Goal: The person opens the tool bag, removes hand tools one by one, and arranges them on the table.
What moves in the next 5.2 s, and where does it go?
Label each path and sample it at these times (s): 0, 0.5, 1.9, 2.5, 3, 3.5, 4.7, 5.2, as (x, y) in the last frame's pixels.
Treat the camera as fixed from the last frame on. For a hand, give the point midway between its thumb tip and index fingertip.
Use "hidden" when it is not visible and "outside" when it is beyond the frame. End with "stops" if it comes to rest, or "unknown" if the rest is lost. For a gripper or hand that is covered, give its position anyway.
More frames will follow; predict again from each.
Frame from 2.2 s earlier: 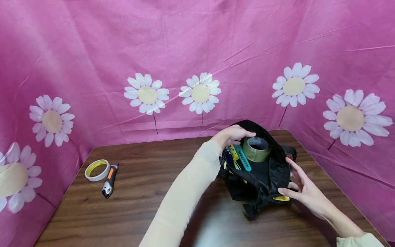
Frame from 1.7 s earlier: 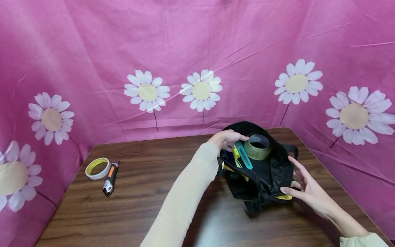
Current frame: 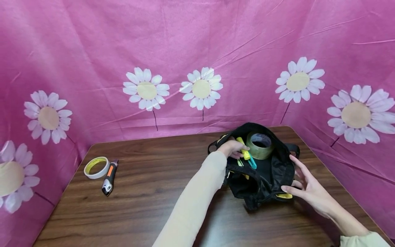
yellow glue stick: (243, 149) (249, 144) (191, 135) (167, 152) (144, 174) (126, 176) (116, 176) (120, 176)
left hand: (252, 150) (259, 146) (200, 141) (173, 153) (148, 179) (132, 178) (123, 185) (124, 185)

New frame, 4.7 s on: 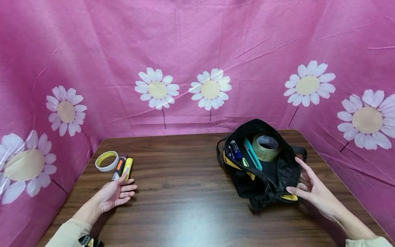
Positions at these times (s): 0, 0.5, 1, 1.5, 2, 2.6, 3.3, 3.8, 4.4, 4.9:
left hand: (132, 179) (134, 179) (156, 172) (226, 146) (296, 122) (287, 121) (263, 143) (261, 145) stops

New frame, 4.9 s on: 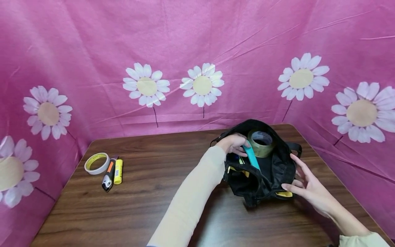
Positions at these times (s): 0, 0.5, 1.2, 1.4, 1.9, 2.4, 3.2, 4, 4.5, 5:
teal utility knife: (252, 156) (266, 146) (208, 116) (189, 121) (160, 137) (151, 148) (132, 170) (124, 173) (122, 174) (129, 175)
left hand: (255, 144) (269, 129) (197, 113) (179, 122) (155, 141) unknown

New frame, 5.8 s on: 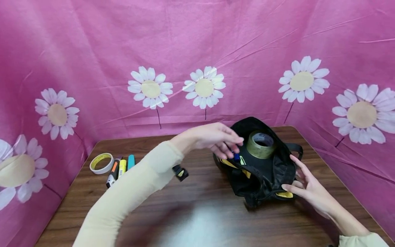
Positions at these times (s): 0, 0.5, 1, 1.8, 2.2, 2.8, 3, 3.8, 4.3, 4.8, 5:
blue glue stick with white end: (236, 156) (236, 156) (236, 156) hidden hidden hidden (247, 158) (250, 156) (256, 145) (242, 131) (223, 130)
left hand: (246, 144) (266, 130) (257, 140) (251, 146) (251, 150) (248, 148) (254, 155) (257, 159) (266, 147) (254, 134) (235, 138)

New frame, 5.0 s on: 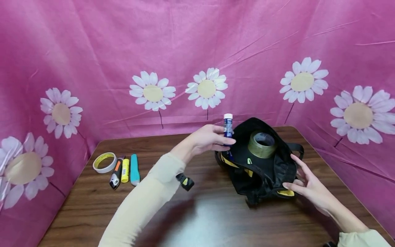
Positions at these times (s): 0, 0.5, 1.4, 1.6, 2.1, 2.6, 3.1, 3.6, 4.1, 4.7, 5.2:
blue glue stick with white end: (228, 129) (193, 153) (150, 173) (149, 171) (147, 169) stops
left hand: (238, 137) (202, 162) (158, 183) (156, 181) (152, 180) (151, 181) (157, 180) (208, 147) (256, 124) (275, 137) (259, 150)

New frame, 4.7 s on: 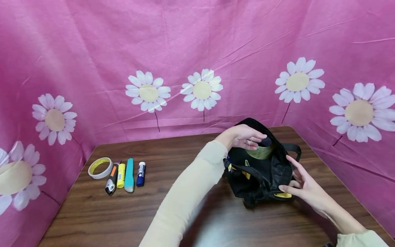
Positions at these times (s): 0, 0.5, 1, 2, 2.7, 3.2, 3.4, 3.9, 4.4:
light green scissors: (247, 163) (247, 163) (247, 163) (260, 163) (260, 158) (260, 159) (261, 159) (260, 157) (266, 147)
left hand: (271, 138) (256, 152) (253, 158) (258, 148) (262, 145) (265, 147) (267, 150) (270, 146) (277, 134)

